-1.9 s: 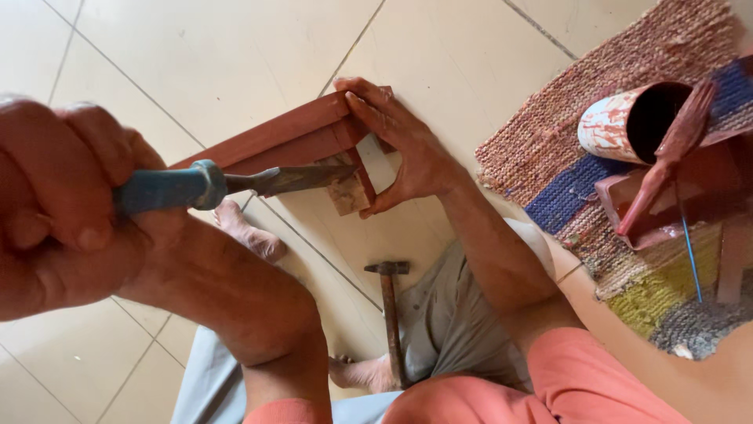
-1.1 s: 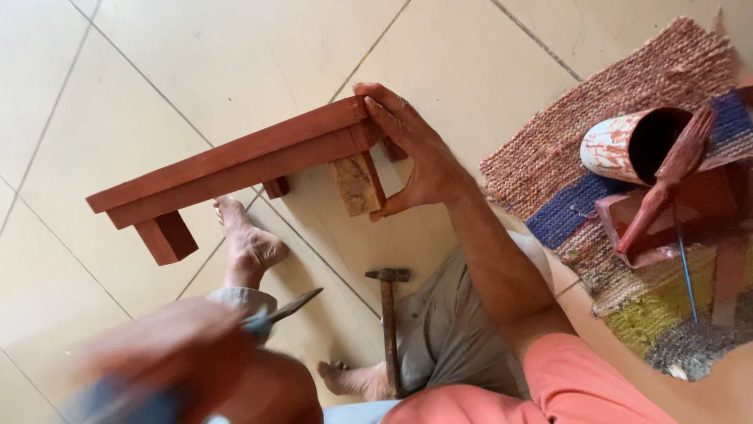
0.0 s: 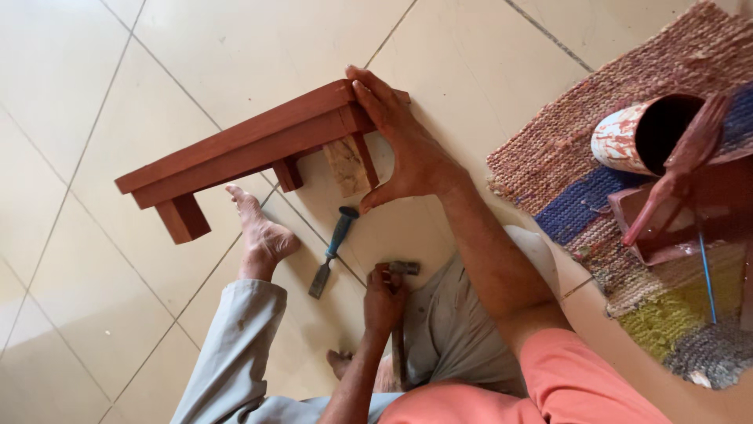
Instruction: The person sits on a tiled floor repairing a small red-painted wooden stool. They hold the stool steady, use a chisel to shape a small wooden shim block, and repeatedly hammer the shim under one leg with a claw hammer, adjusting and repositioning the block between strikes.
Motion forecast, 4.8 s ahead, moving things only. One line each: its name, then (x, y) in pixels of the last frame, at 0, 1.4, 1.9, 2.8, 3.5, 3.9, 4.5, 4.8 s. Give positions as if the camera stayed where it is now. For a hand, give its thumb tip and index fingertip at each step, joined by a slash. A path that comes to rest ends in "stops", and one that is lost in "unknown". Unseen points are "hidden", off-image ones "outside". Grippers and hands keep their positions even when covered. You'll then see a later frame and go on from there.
red wooden stool: (265, 147) (294, 138) (281, 140) (296, 132) (291, 135) (285, 138) (269, 151) (270, 149)
wooden-handled hammer: (397, 318) (275, 116) (259, 97) (224, 125) (235, 140) (261, 175) (320, 254) (310, 217)
left hand: (402, 282)/(387, 265) (266, 166)/(242, 110) (266, 164)/(242, 104) (234, 158)/(216, 105) (246, 169)/(229, 124) (261, 216)/(238, 163) (307, 273)/(296, 252) (293, 246)/(287, 231)
right hand: (360, 216)/(358, 83) (352, 211)/(355, 92) (355, 213)/(353, 94) (354, 212)/(348, 95) stops

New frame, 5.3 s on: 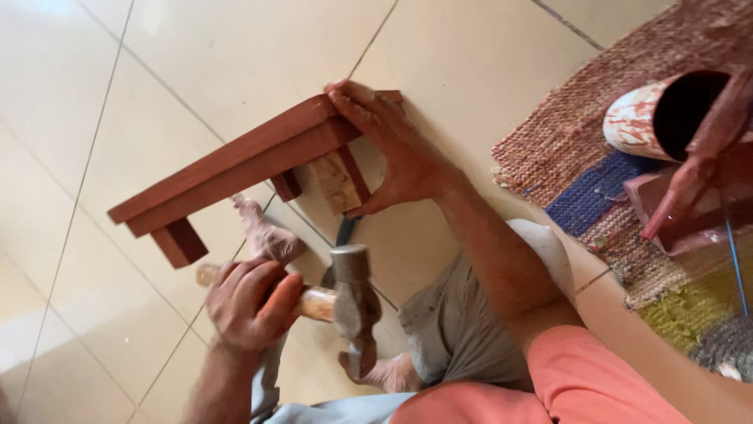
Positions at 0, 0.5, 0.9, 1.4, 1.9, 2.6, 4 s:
red wooden stool: (253, 158) (250, 159) (253, 157) (258, 155) (259, 157) (282, 147) (266, 151)
wooden-handled hammer: (306, 302) (297, 248) (291, 268) (244, 264) (279, 275) (240, 256) (333, 204)
left hand: (298, 263)/(294, 257) (302, 261)/(288, 244) (281, 278)/(292, 245) (254, 279)/(269, 245) (271, 280)/(293, 248) (269, 277)/(274, 256) (273, 242)/(331, 171)

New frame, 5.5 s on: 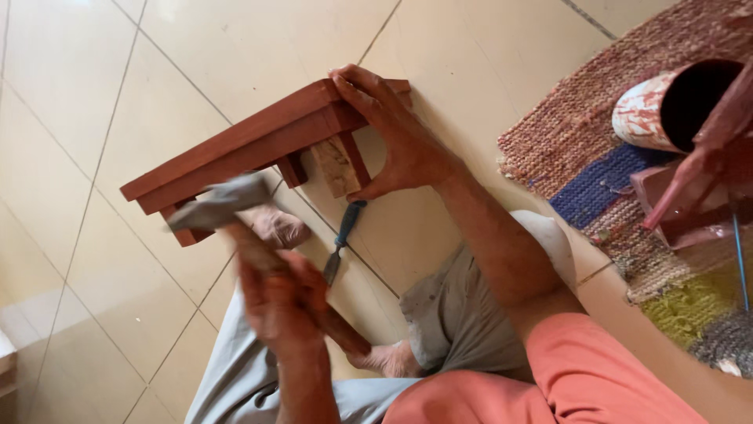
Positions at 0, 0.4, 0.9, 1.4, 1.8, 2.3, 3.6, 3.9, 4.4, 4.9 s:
red wooden stool: (261, 141) (263, 138) (267, 137) (270, 142) (277, 136) (282, 140) (299, 131) (337, 113) (311, 121) (291, 148)
wooden-handled hammer: (271, 265) (255, 261) (282, 253) (343, 267) (277, 244) (297, 237) (307, 203) (405, 194) (390, 196) (287, 222)
left hand: (281, 261)/(256, 230) (297, 263)/(243, 240) (303, 257)/(262, 229) (353, 281)/(303, 229) (304, 261)/(249, 212) (313, 250)/(273, 206) (316, 255)/(362, 165) (389, 217)/(491, 148) (364, 219)/(447, 151) (270, 246)/(354, 180)
right hand: (350, 200)/(338, 78) (352, 200)/(341, 81) (353, 201)/(342, 79) (347, 198)/(342, 83) (346, 205)/(338, 80) (366, 199)/(379, 148) (364, 177)/(336, 167) (361, 178)/(335, 170) (368, 181)/(330, 171) (362, 192)/(334, 171)

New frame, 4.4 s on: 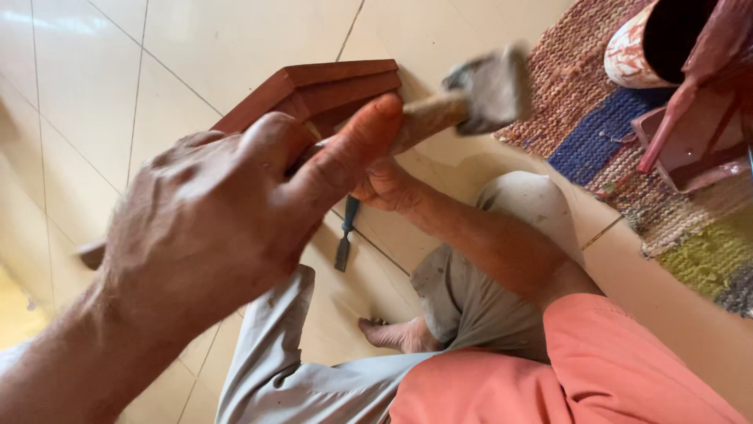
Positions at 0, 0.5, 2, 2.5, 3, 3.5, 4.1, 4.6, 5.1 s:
red wooden stool: (282, 100) (269, 130) (239, 151) (247, 151) (256, 149) (266, 146) (275, 143) (280, 137) (271, 138)
wooden-handled hammer: (329, 147) (249, 189) (267, 264) (340, 277) (347, 289) (357, 246) (272, 243) (267, 240) (228, 258)
left hand: (311, 174)/(375, 94) (239, 215)/(307, 141) (292, 257)/(277, 242) (364, 287)/(301, 250) (380, 298)/(365, 286) (344, 262)/(412, 214) (324, 257)/(380, 183) (275, 255)/(332, 185) (240, 289)/(208, 242)
right hand: (348, 154)/(311, 150) (345, 166)/(317, 150) (368, 169)/(333, 154) (370, 174)/(351, 163) (363, 178)/(338, 166) (354, 177)/(335, 168) (350, 185)/(330, 177) (347, 174)/(312, 160) (354, 176)/(316, 157)

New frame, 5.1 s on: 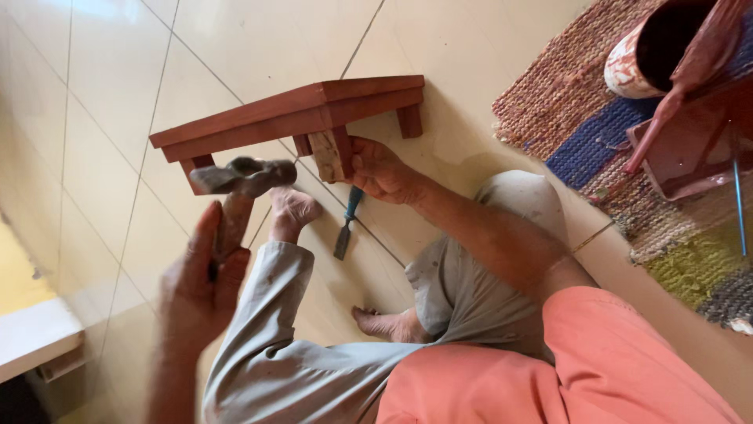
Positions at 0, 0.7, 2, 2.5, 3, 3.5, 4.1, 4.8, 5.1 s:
red wooden stool: (282, 118) (262, 122) (257, 113) (243, 127) (251, 164) (263, 167) (263, 167) (269, 172) (263, 173)
blue-handled chisel: (348, 219) (348, 219) (357, 216) (360, 246) (332, 249) (233, 322) (211, 227) (230, 206) (192, 248)
wooden-handled hammer: (233, 221) (402, 278) stops
left hand: (241, 253)/(216, 205) (410, 258)/(413, 253) (367, 229)/(369, 223) (370, 253)/(374, 244) (346, 262)/(345, 248) (268, 314)/(245, 285) (182, 224)/(198, 221) (173, 214)/(206, 200) (111, 274)/(148, 230)
right hand: (356, 160)/(323, 142) (376, 147)/(346, 134) (382, 155)/(369, 143) (332, 133)/(339, 129) (339, 207)/(346, 195) (409, 206)/(414, 179) (344, 204)/(344, 161) (336, 214)/(332, 172) (340, 206)/(331, 172)

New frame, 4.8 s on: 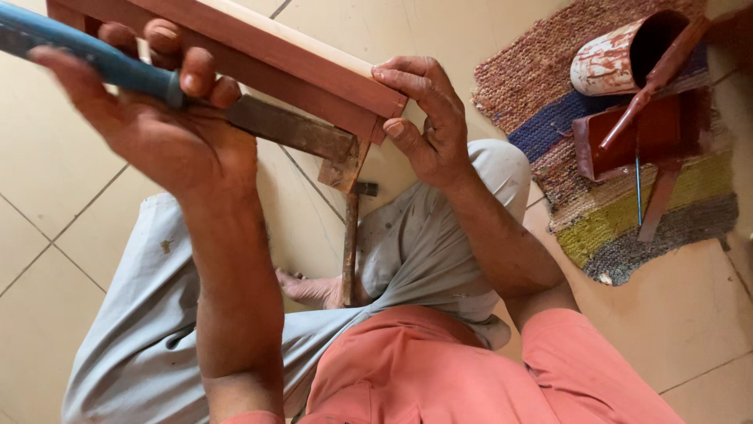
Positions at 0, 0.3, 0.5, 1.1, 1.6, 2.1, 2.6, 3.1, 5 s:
red wooden stool: (253, 57) (241, 55) (242, 53) (279, 67) (295, 65) (230, 43) (359, 91) (343, 83) (262, 53)
blue-handled chisel: (177, 90) (140, 130) (146, 140) (178, 136) (85, 169) (144, 284) (117, 173) (158, 60) (242, 27)
left hand: (57, 71)/(134, 67) outside/(53, 68) outside/(48, 72) (211, 165)/(138, 101) (196, 233)/(220, 129) (235, 207)/(197, 100) (204, 214)/(193, 97) (47, 85)/(84, 16) outside
right hand: (386, 128)/(381, 74) (387, 121)/(381, 74) (386, 120)/(375, 68) (378, 91)/(352, 60) (382, 88)/(351, 59) (381, 87)/(353, 60) (379, 85)/(351, 58) (382, 83)/(356, 56) (383, 78)/(354, 54)

